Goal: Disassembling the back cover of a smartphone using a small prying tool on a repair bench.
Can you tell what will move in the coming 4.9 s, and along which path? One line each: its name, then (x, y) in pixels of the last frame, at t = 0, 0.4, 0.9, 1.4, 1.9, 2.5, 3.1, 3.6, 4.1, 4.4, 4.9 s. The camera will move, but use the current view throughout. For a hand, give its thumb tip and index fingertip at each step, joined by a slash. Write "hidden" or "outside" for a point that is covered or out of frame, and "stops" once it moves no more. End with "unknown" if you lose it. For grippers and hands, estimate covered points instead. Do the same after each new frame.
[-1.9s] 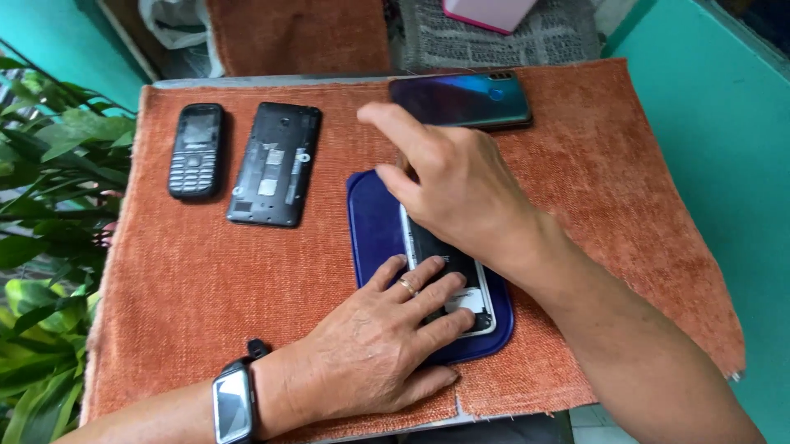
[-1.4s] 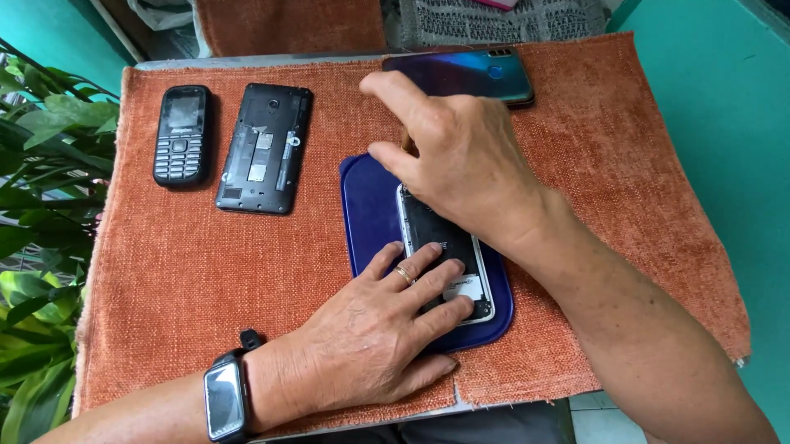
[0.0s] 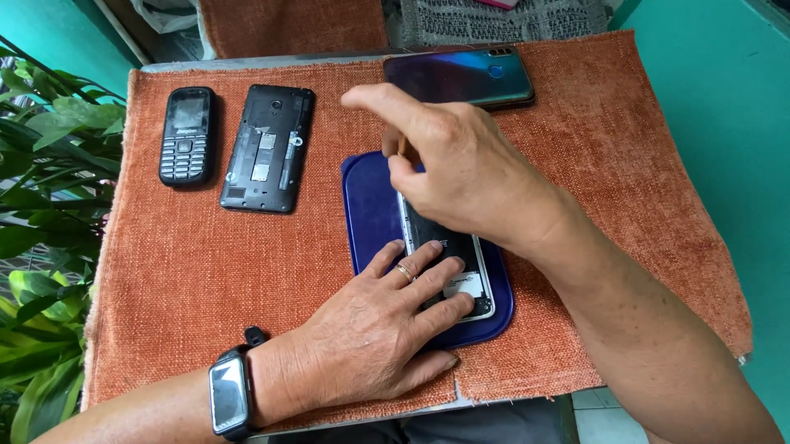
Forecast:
small brass-colored screwdriver tool: (405, 149) (407, 140) (408, 142) (409, 144) (410, 146) (412, 140) (406, 139) (400, 142) (401, 142) (405, 133) (407, 134)
left hand: (456, 362)/(468, 301) (506, 398)/(514, 409) (480, 438)/(465, 379) (469, 366)/(485, 313) (457, 361)/(473, 310) (473, 378)/(478, 318) (480, 407)/(490, 352) (473, 361)/(464, 349) (468, 325)/(500, 312) (470, 316)/(483, 302) (470, 310)/(480, 300)
right hand: (404, 146)/(344, 97) (402, 145)/(357, 84) (387, 155)/(364, 97) (376, 137)/(361, 95) (411, 158)/(357, 99) (412, 143)/(365, 93) (379, 138)/(366, 95) (391, 149)/(371, 133) (392, 144)/(362, 129) (383, 139)/(374, 117) (393, 145)/(364, 137)

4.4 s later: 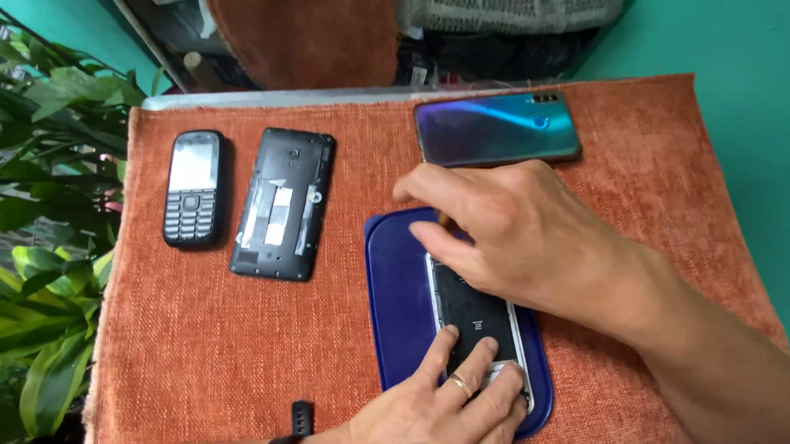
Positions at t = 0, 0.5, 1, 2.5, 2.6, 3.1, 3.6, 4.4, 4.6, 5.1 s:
left hand: (506, 414)/(520, 396) (508, 413)/(518, 398) (506, 414)/(520, 393) outside/(524, 393) outside/(526, 394) outside/(526, 393) outside/(526, 405) (493, 439)/(514, 404) (498, 436)/(516, 401) outside/(542, 442)
right hand: (418, 223)/(410, 203) (431, 237)/(399, 231) (414, 226)/(418, 202) (418, 230)/(404, 211) (424, 231)/(388, 205) (418, 227)/(415, 215) (409, 223)/(406, 206) (411, 232)/(386, 201) (395, 244)/(376, 221) (405, 234)/(399, 195)

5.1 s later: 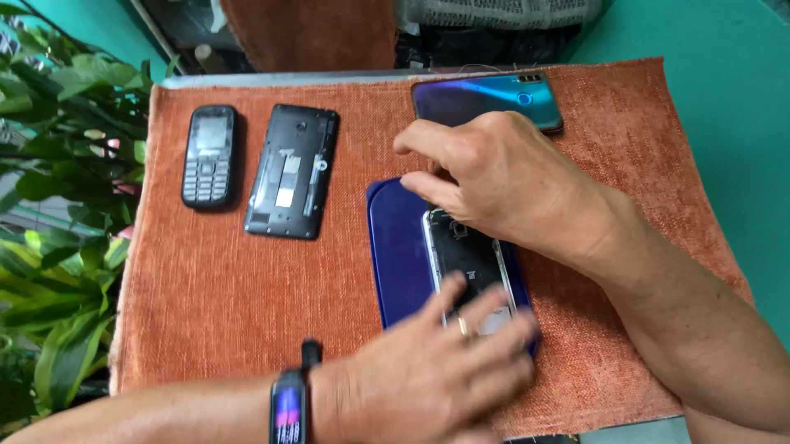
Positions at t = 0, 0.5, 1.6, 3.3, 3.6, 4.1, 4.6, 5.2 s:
small brass-colored screwdriver tool: (436, 169) (436, 154) (433, 154) (448, 183) (450, 181) (452, 178) (457, 161) hidden
left hand: (505, 423)/(530, 365) (506, 402)/(517, 387) unknown
right hand: (407, 184)/(402, 148) (412, 173)/(402, 141) (420, 158)/(393, 137) (426, 189)/(426, 169) (442, 187)/(423, 180) (426, 182)/(427, 165) (430, 172)/(421, 142) (429, 181)/(402, 164)

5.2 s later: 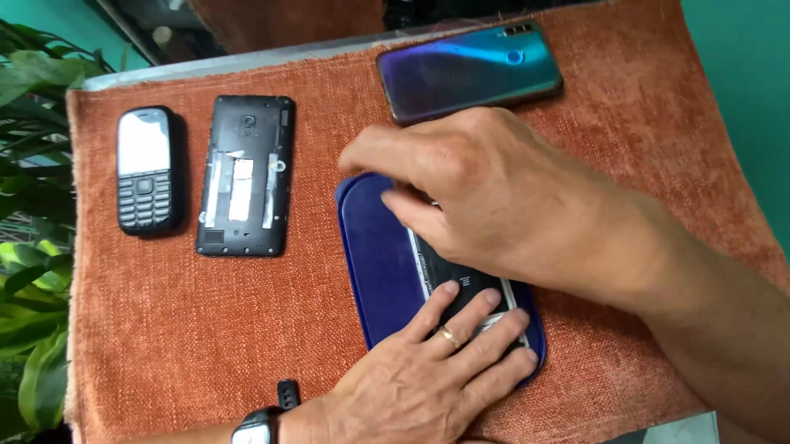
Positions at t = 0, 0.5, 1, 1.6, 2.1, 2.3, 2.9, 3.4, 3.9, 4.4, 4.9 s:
left hand: (487, 404)/(532, 358) (480, 393)/(513, 349) (486, 399)/(510, 376) (479, 398)/(510, 379) (479, 406)/(510, 389) (477, 404)/(508, 387) (484, 404)/(506, 386) (505, 400)/(509, 383) (489, 412)/(511, 389) (499, 418)/(523, 408) (506, 424)/(546, 417)
right hand: (388, 186)/(349, 171) (376, 205)/(345, 190) (356, 195)/(360, 208) (353, 197)/(332, 177) (352, 211)/(304, 162) (340, 192)/(327, 174) (358, 216)/(297, 186) (378, 198)/(324, 183) (359, 202)/(323, 184) (373, 201)/(321, 178) (389, 210)/(332, 197)

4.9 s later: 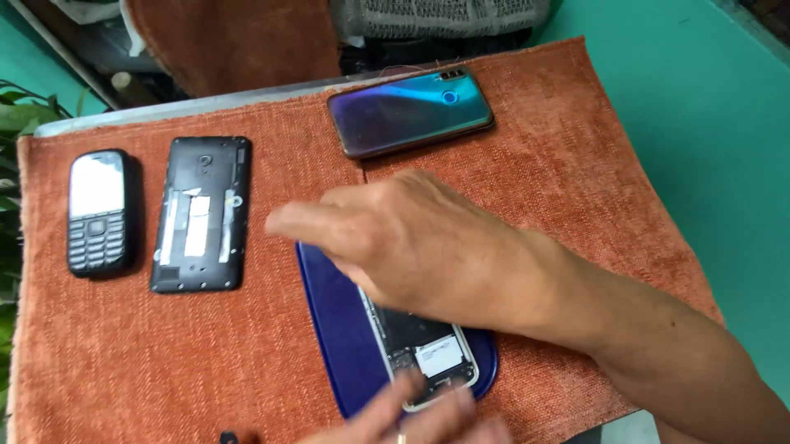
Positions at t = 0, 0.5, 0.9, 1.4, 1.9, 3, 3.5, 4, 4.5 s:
left hand: (466, 432)/(500, 421) (439, 433)/(479, 419) (442, 440)/(478, 423) (437, 433)/(476, 412) (435, 433)/(474, 422) (453, 430)/(482, 417) (459, 430)/(480, 417) outside/(474, 408) outside/(475, 403)
right hand: (343, 233)/(288, 223) (315, 229)/(276, 208) (326, 238)/(256, 214) (307, 232)/(278, 203) (326, 245)/(254, 218) (357, 237)/(274, 232) (347, 211)/(312, 215) (335, 226)/(284, 219) (318, 200)/(339, 221)

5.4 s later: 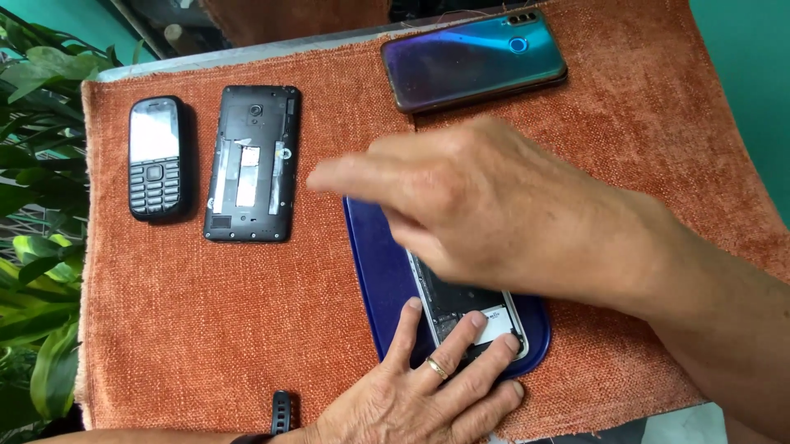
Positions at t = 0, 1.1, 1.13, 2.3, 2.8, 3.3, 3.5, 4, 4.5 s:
right hand: (392, 187)/(322, 176) (384, 177)/(332, 155) (393, 182)/(324, 165) (381, 191)/(312, 167) (358, 171)/(361, 164) (392, 193)/(314, 161) (369, 184)/(318, 168) (368, 177)/(350, 163) (367, 186)/(316, 146)

